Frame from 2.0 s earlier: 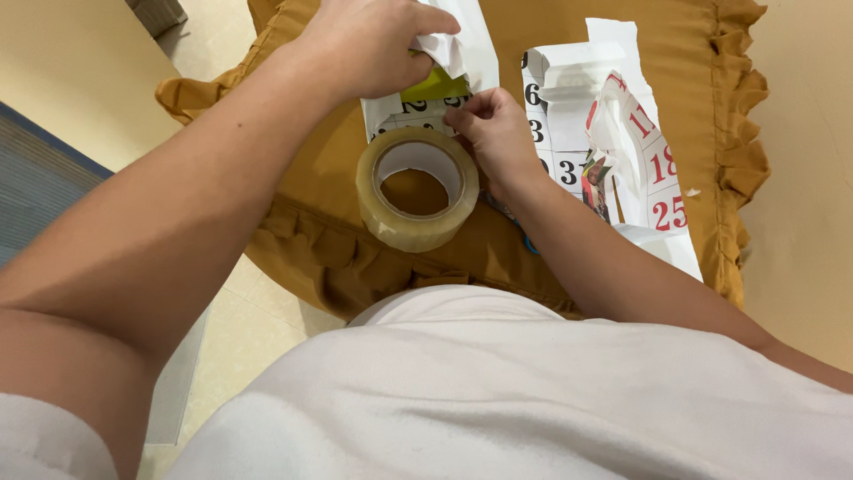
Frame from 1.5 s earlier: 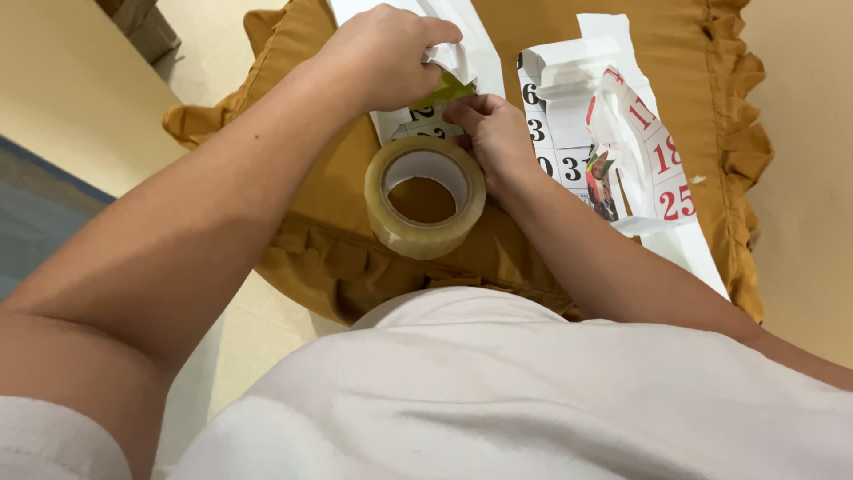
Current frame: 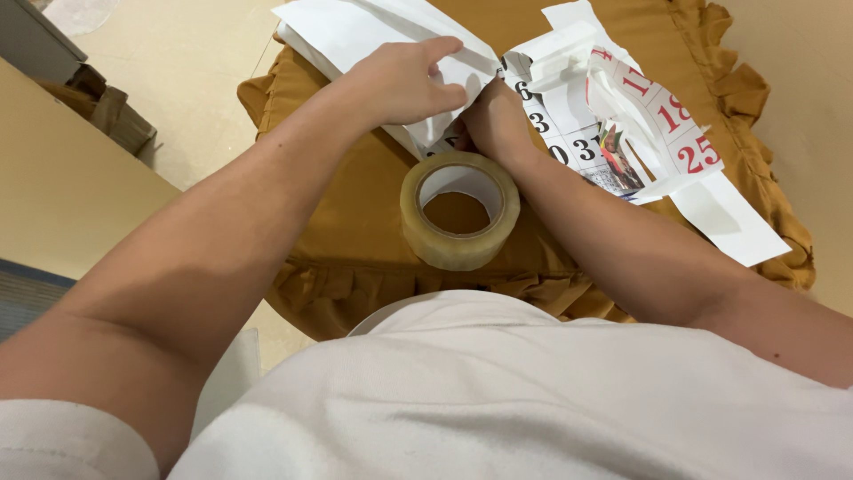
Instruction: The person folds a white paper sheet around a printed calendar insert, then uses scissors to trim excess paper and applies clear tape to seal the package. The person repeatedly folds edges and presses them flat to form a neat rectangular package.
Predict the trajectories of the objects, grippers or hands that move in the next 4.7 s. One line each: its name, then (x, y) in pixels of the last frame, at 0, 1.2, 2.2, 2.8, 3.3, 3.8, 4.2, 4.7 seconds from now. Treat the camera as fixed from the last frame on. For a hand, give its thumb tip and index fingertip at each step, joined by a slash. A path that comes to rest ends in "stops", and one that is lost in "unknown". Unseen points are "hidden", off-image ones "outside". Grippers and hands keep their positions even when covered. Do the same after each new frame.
package wrapped in white calendar paper: (395, 53) (417, 75) (406, 101) stops
left hand: (452, 96)/(448, 43) (414, 97)/(441, 95) (386, 109)/(375, 74) (400, 118)/(414, 68) (398, 134)/(414, 90) (408, 146)/(415, 85) (411, 141)/(417, 85) (418, 137)/(418, 87)
right hand: (464, 107)/(463, 112) (537, 60)/(536, 71) (433, 87)/(420, 76) (431, 129)/(411, 97) (430, 139)/(414, 100) (433, 139)/(417, 93) (430, 143)/(422, 98) (427, 136)/(420, 99)

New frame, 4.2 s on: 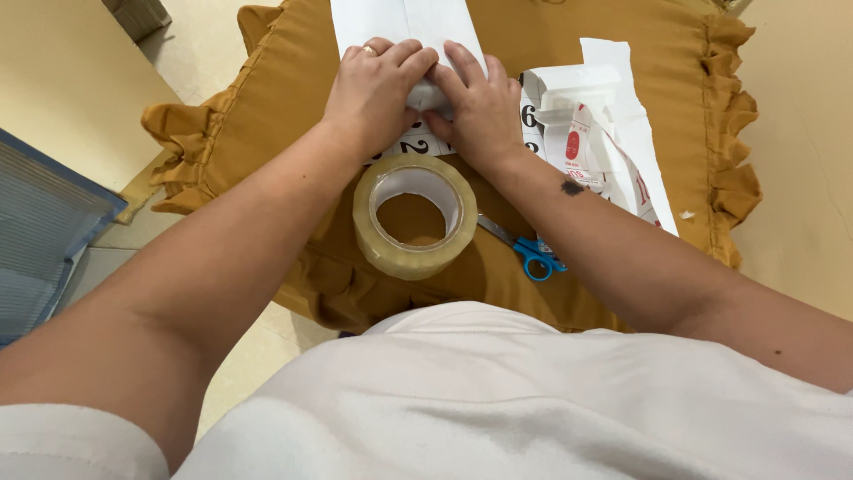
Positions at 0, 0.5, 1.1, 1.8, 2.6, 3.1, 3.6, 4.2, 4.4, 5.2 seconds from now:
left hand: (411, 112)/(431, 54) (419, 110)/(431, 57) (413, 110)/(431, 57) (382, 106)/(422, 63) (383, 101)/(430, 60) (423, 98)/(433, 59) (442, 126)/(445, 53) (440, 129)/(442, 54) (433, 116)/(444, 58) (335, 128)/(371, 125)
right hand: (431, 120)/(433, 70) (429, 112)/(431, 70) (434, 112)/(431, 65) (458, 114)/(447, 70) (472, 104)/(450, 62) (491, 116)/(496, 127) (479, 131)/(491, 132) (479, 124)/(490, 126) (485, 121)/(489, 107) (495, 131)/(480, 126)

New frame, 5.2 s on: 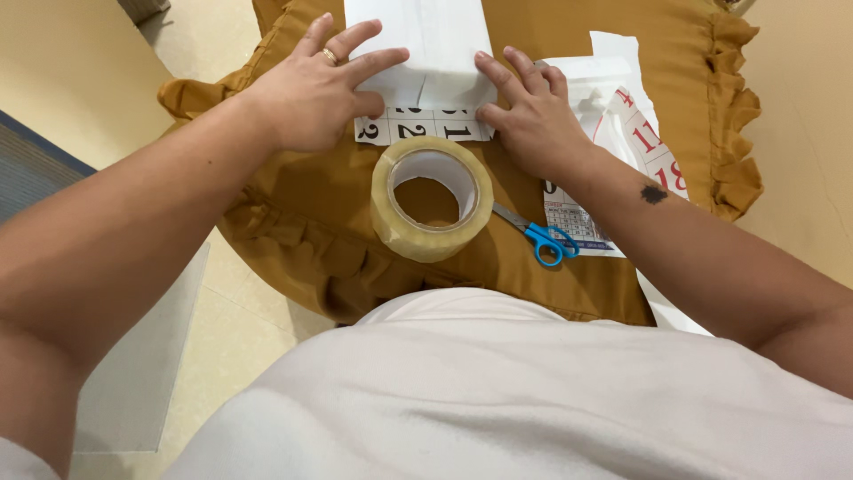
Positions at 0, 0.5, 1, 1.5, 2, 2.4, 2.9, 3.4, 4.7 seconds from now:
left hand: (339, 119)/(377, 117) (357, 117)/(363, 114) (362, 114)/(370, 107) (336, 118)/(365, 122) (359, 101)/(380, 100) (433, 94)/(437, 42) (422, 105)/(442, 47) stops
right hand: (503, 127)/(487, 121) (499, 125)/(489, 121) (490, 122)/(481, 110) (499, 122)/(488, 114) (495, 100)/(484, 94) (487, 98)/(483, 95) (491, 101)/(464, 56) (478, 109)/(463, 59) (453, 103)/(465, 51)

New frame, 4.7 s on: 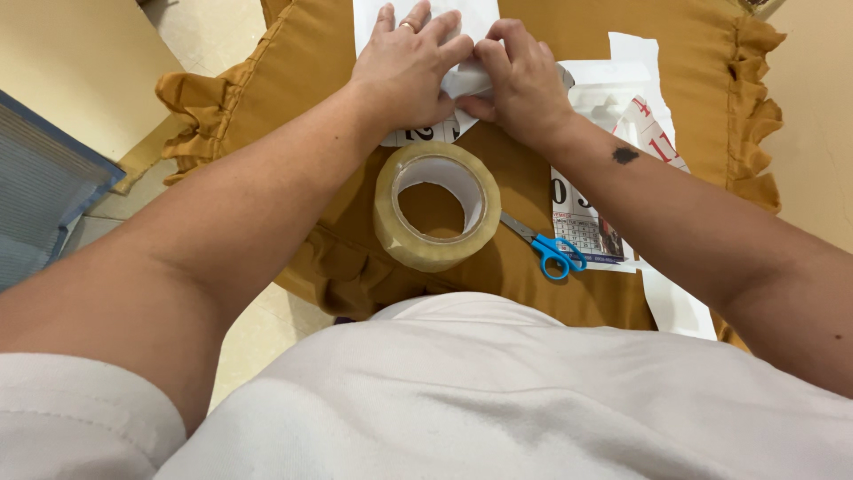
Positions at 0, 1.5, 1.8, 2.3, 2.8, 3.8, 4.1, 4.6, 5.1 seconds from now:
package wrapped in white calendar paper: (429, 57) (421, 46) (427, 57) (425, 42) (429, 35) (435, 47) stops
left hand: (439, 103)/(461, 47) (452, 121)/(462, 46) (455, 125)/(463, 46) (454, 124)/(462, 47) (449, 130)/(458, 56) (454, 113)/(469, 42) stops
right hand: (464, 102)/(479, 52) (485, 106)/(480, 55) (486, 109)/(497, 53) (481, 108)/(497, 56) (470, 106)/(497, 55) (508, 125)/(485, 109) (501, 121)/(485, 109) (489, 138)/(466, 119) (503, 143)/(480, 122)

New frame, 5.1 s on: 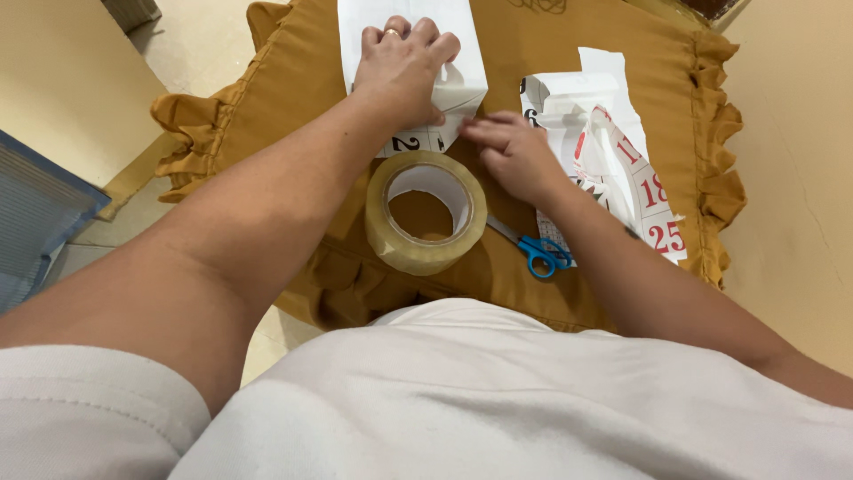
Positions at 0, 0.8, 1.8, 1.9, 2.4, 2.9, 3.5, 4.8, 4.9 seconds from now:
left hand: (434, 128)/(446, 59) (434, 126)/(448, 57) (293, 68)/(344, 26) (300, 83)/(361, 38) (337, 95)/(358, 29) (344, 102)/(358, 36) (342, 101)/(363, 58) (349, 101)/(363, 55) (349, 98)/(363, 56)
right hand: (483, 154)/(460, 134) (486, 118)/(469, 111) (458, 96)/(451, 75) (454, 93)/(450, 73) (380, 94)/(409, 46) (370, 99)/(396, 43) (373, 102)/(395, 46) (378, 103)/(388, 44) (385, 99)/(393, 49)

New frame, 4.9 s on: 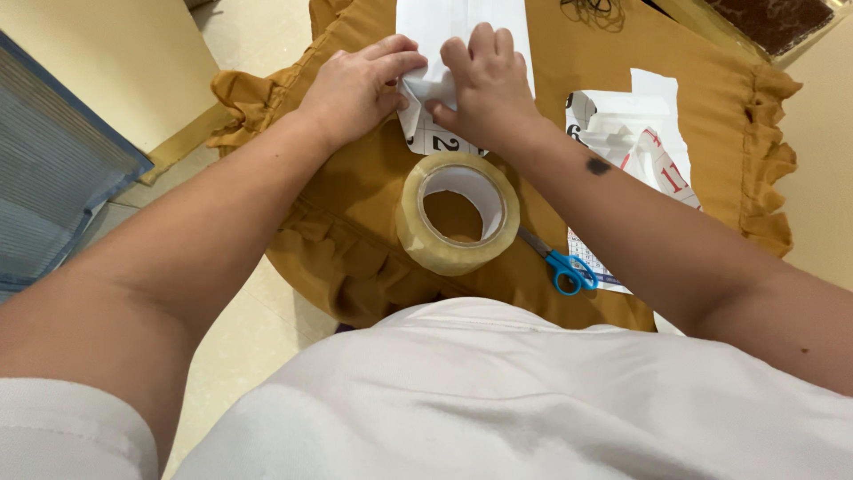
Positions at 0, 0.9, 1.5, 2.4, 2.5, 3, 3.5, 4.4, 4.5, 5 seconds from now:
left hand: (401, 101)/(421, 63) (407, 100)/(420, 60) (410, 111)/(418, 67) (409, 113)/(419, 65) (409, 115)/(420, 65) (426, 145)/(420, 66) (404, 106)/(418, 69) (416, 88)/(418, 70) (416, 90)/(418, 67) (415, 121)/(414, 65)
right hand: (434, 105)/(449, 58) (428, 123)/(437, 116) (440, 118)/(437, 112) (436, 121)/(432, 58) (436, 119)/(431, 57) (436, 120)/(432, 58) (438, 116)/(430, 58) stops

